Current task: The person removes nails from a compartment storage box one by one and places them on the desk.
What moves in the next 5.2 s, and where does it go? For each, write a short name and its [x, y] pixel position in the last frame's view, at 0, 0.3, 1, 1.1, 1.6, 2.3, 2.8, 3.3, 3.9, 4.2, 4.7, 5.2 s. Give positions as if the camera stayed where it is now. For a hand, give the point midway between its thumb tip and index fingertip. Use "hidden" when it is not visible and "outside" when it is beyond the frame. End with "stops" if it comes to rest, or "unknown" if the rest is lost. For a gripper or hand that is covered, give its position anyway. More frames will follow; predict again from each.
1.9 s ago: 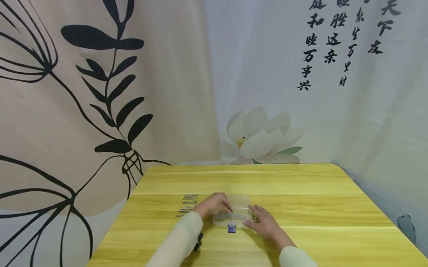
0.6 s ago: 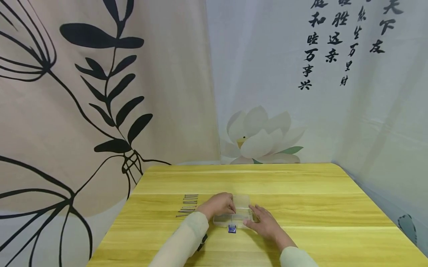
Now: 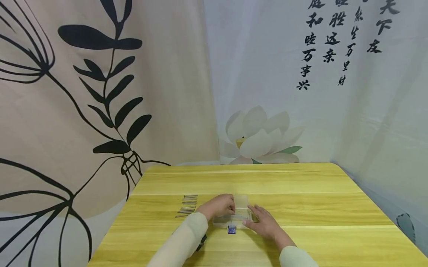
thin metal nail: [237, 214] [237, 213] [228, 202] [226, 200] [216, 198] [196, 204] [186, 209] [183, 214] [184, 217] [181, 223] [175, 229] [183, 220]
left hand: [231, 214] [230, 212] [221, 203] [220, 202] [210, 198] [189, 203] [178, 211] [176, 216] [178, 216] [177, 216] [170, 223] [173, 220]

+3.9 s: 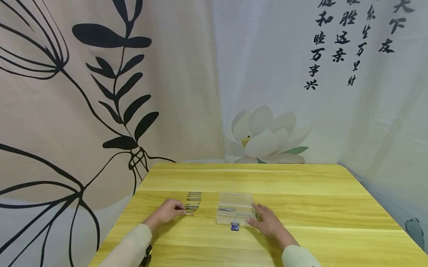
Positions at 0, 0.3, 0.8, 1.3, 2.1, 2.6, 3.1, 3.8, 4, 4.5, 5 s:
thin metal nail: [188, 214] [185, 219] [180, 225] [188, 216] stops
left hand: [182, 212] [181, 212] [175, 219] [177, 216] [179, 215] [191, 203] [222, 199] [235, 207] [236, 209] stops

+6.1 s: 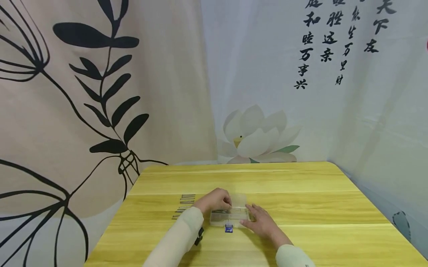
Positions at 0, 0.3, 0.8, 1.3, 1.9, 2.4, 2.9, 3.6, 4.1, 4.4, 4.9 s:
thin metal nail: [235, 208] [231, 202] [223, 199] [213, 196] [193, 202] [182, 210] [181, 219] stops
left hand: [227, 208] [222, 202] [215, 199] [204, 197] [185, 202] [174, 212] [172, 219] [172, 220] [172, 217] [178, 210] [199, 203]

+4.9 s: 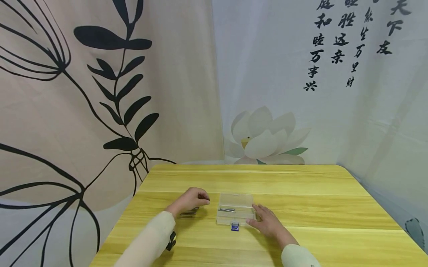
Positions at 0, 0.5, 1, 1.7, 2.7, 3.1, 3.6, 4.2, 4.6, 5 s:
thin metal nail: hidden hidden hidden hidden [229, 211] [229, 209] [227, 201] [221, 198] [213, 196] [206, 194]
left hand: [205, 201] [220, 202] [223, 205] [223, 209] [224, 210] [224, 207] [221, 201] [214, 198] [207, 195] [200, 194]

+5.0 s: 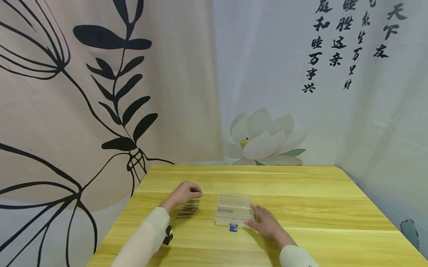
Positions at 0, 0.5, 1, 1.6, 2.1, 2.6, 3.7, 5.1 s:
thin metal nail: [205, 194] [195, 195] [191, 200] [186, 208] [185, 217] [184, 220] [182, 220] hidden
left hand: [198, 194] [190, 196] [182, 200] [179, 207] [178, 215] [179, 219] [188, 208] [221, 207]

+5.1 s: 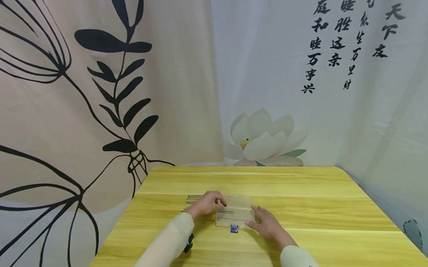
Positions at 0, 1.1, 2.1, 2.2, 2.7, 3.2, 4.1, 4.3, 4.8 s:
thin metal nail: hidden hidden hidden hidden [227, 214] [228, 213] [225, 203] [221, 201] [212, 199]
left hand: [222, 208] [222, 211] [222, 212] [222, 212] [222, 212] [222, 212] [219, 203] [215, 200] [205, 197]

